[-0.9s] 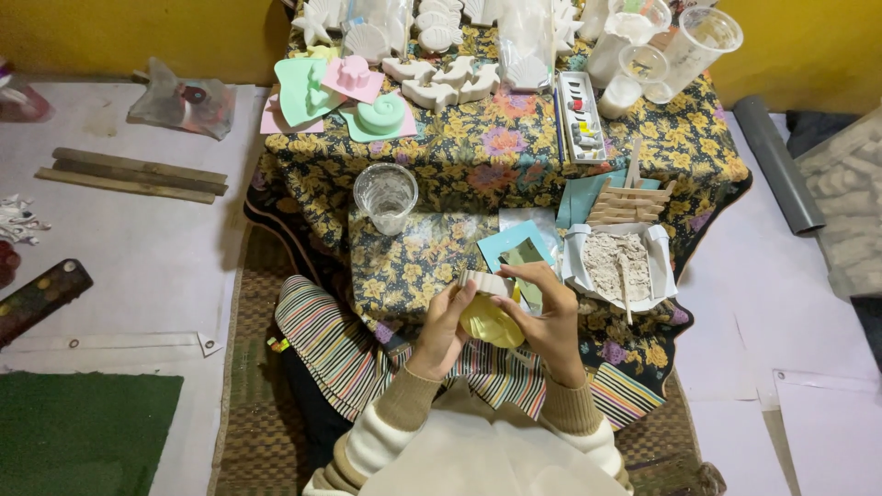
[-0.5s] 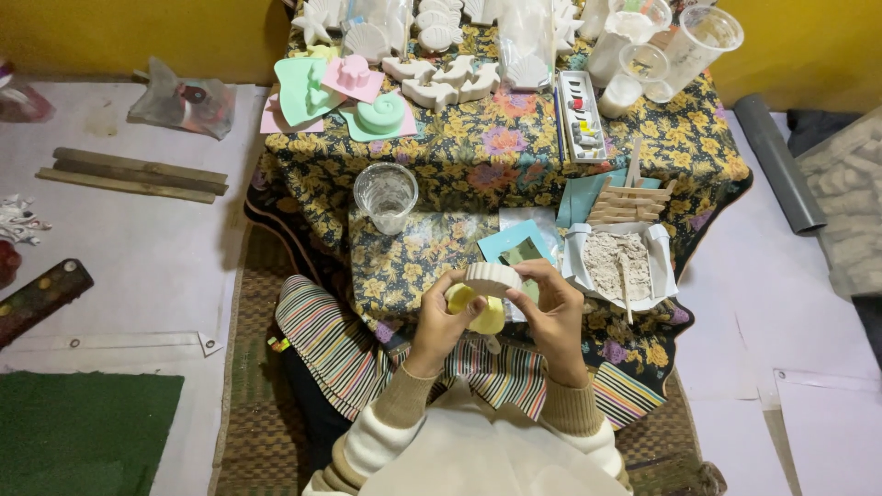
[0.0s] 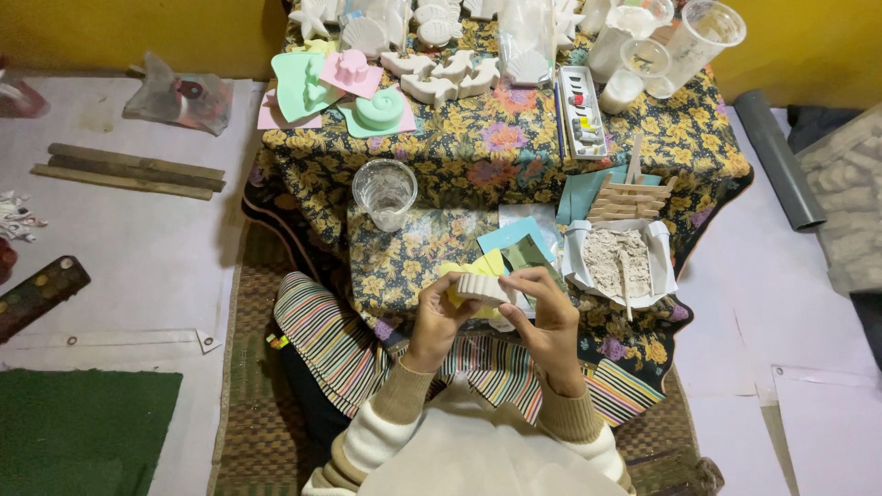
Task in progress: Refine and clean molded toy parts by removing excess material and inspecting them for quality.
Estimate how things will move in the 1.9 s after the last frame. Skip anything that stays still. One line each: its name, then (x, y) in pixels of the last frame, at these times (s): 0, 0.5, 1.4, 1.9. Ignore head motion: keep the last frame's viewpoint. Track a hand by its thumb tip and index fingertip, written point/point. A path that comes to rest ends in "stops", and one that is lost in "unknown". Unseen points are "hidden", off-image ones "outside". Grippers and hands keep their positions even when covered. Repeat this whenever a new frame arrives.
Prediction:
right hand: (500, 302)/(505, 275) (533, 312)/(516, 262) (543, 298)/(512, 259) (549, 310)/(523, 273)

